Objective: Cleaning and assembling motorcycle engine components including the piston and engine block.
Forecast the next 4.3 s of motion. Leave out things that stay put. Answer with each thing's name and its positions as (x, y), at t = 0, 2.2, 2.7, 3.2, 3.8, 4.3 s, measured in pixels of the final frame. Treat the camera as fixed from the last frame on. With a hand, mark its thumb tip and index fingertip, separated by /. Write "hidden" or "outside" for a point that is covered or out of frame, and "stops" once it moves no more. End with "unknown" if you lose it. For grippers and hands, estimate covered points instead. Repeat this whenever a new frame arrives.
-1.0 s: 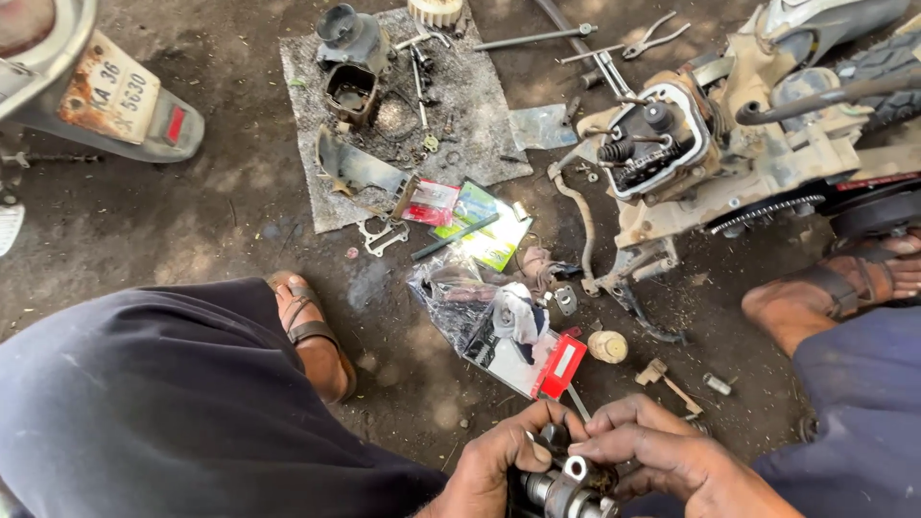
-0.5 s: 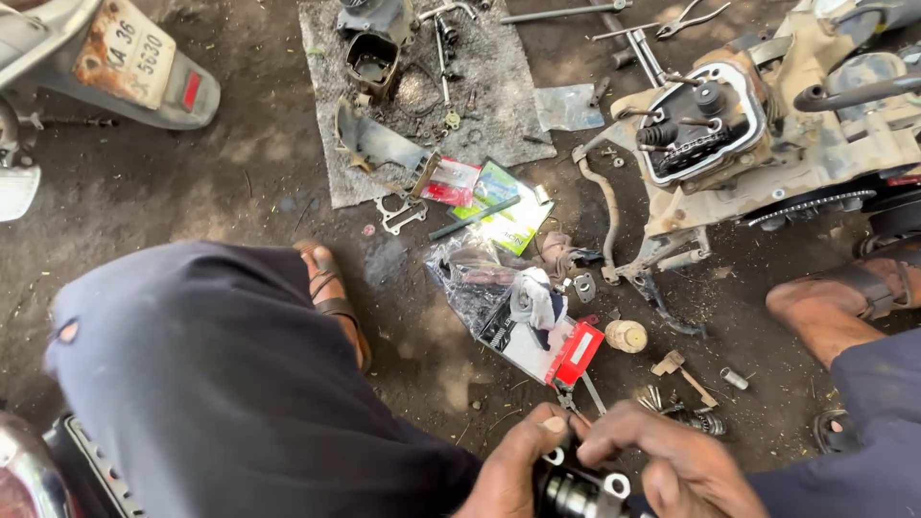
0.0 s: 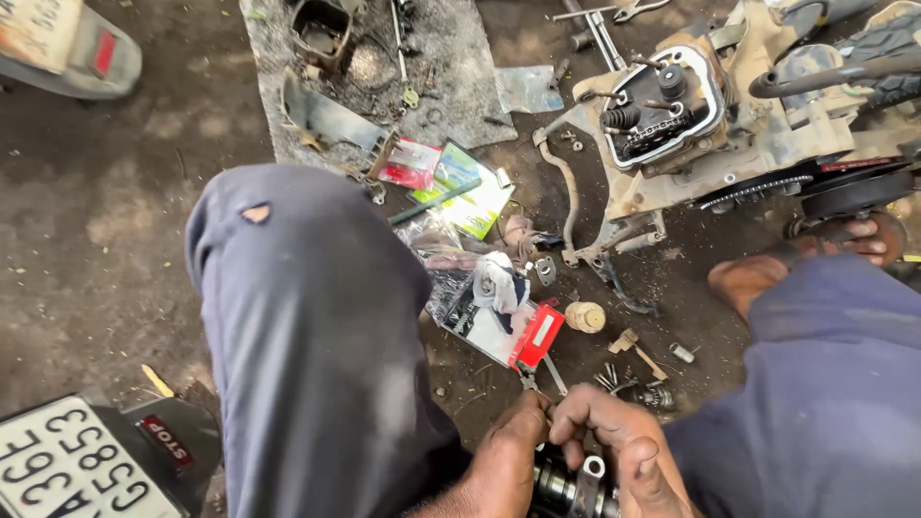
metal camshaft and rocker arm assembly: (573, 486) (553, 442) (549, 431) (597, 381) (564, 402) (554, 406)
left hand: (538, 416)/(558, 420) (534, 413)/(551, 387) (510, 423)/(545, 412) (547, 367)/(557, 323) (493, 327)/(538, 346) (499, 341)/(535, 361)
right hand: (665, 449)/(565, 444) (601, 458)/(590, 430) (729, 344)/(674, 333) (691, 413)/(645, 328) (607, 418)/(593, 371) (627, 407)/(587, 362)

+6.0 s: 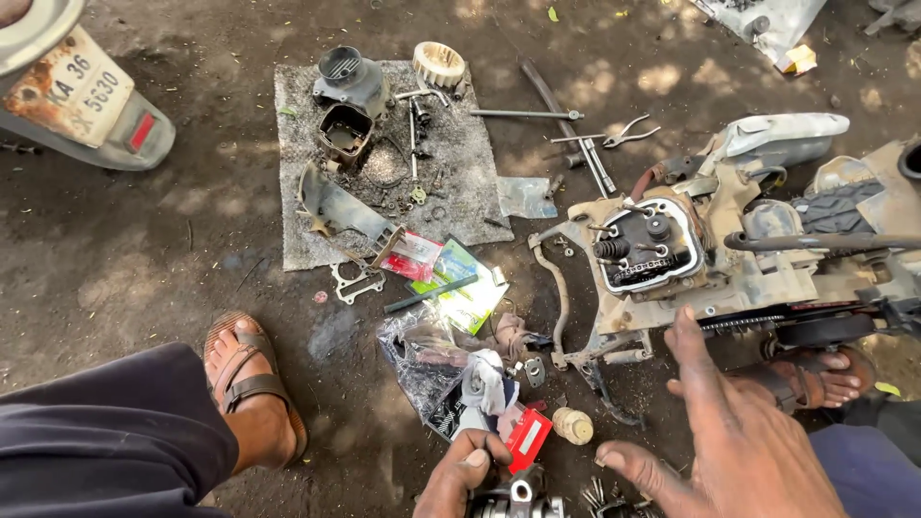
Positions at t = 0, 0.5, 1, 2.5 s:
metal camshaft and rocker arm assembly: (515, 504) (532, 504) (547, 510) (554, 513)
left hand: (475, 459)/(501, 455) (480, 442)/(510, 447) (497, 432)/(531, 448) (509, 450)/(539, 457)
right hand: (627, 447)/(707, 320) outside/(588, 476) outside/(588, 494) outside/(589, 507)

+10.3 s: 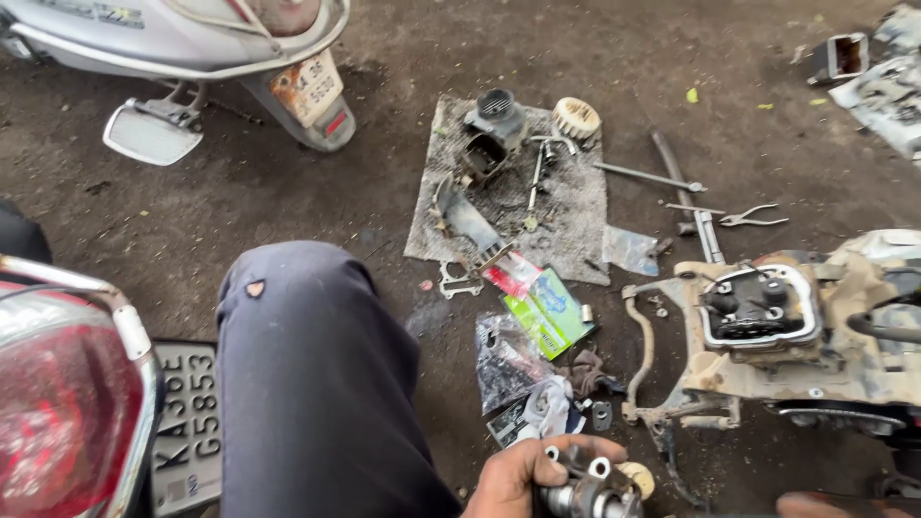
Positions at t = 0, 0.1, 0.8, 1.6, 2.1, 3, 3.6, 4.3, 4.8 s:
metal camshaft and rocker arm assembly: (590, 489) (587, 493) (606, 511) (551, 489) outside outside outside outside outside
T-handle socket wrench with green handle: hidden hidden (587, 390) (563, 387) stops
left hand: (553, 467)/(612, 456) (548, 471)/(602, 456) (569, 499)/(607, 459) (540, 476)/(545, 446) (566, 472)/(588, 479) (583, 496)/(605, 499) (582, 499)/outside (577, 508)/outside outside

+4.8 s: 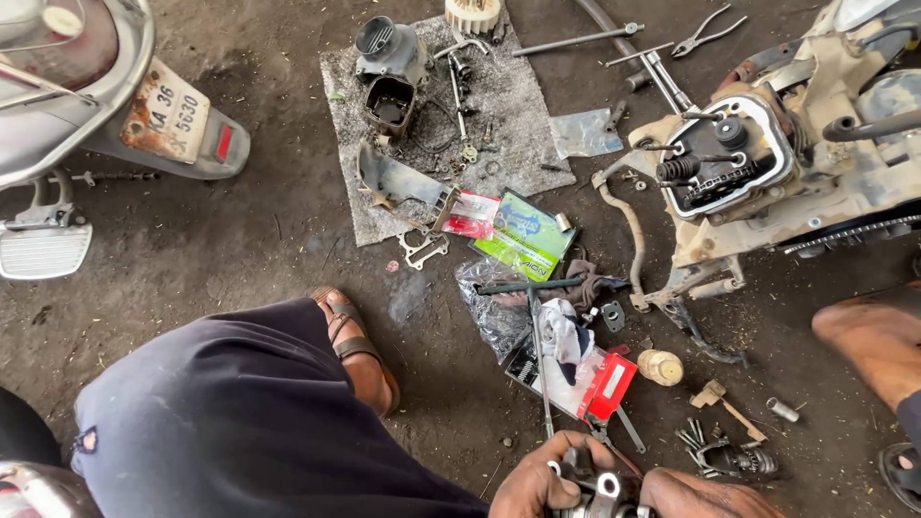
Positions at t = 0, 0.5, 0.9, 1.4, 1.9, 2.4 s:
metal camshaft and rocker arm assembly: (597, 496) (601, 497) (598, 497) (617, 517) (614, 517) (619, 493)
left hand: (571, 460)/(604, 461) (565, 459)/(603, 458) (559, 454)/(600, 459) (575, 466)/(623, 466) (611, 455)/(648, 467) (568, 447)/(631, 436)
right hand: outside (650, 517)/outside outside outside/(616, 460) (636, 513)/(622, 490) (664, 468)/(651, 435)

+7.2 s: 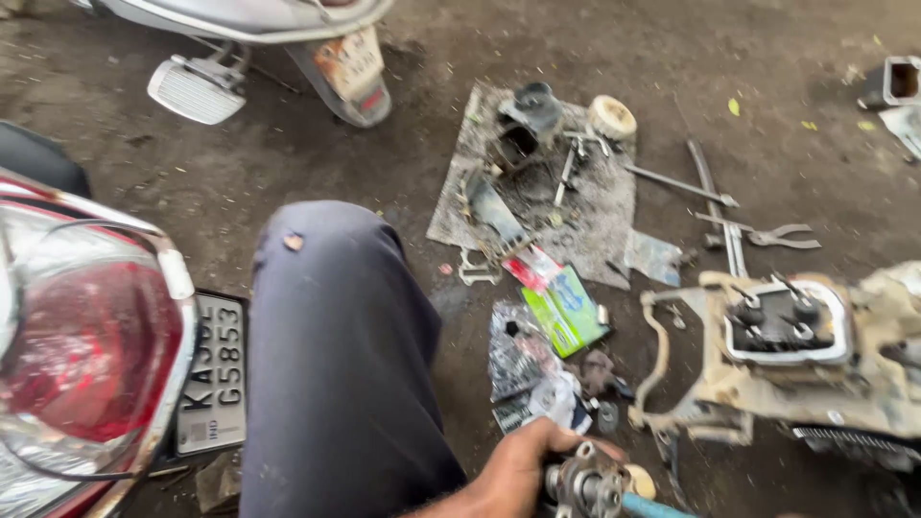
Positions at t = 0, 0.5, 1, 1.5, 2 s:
metal camshaft and rocker arm assembly: (584, 485) (562, 440) (629, 404) (623, 396) (631, 384)
left hand: (566, 431)/(617, 454) (528, 381)/(563, 393) (582, 347)/(595, 345) (626, 362)/(629, 319) (681, 370)/(663, 328)

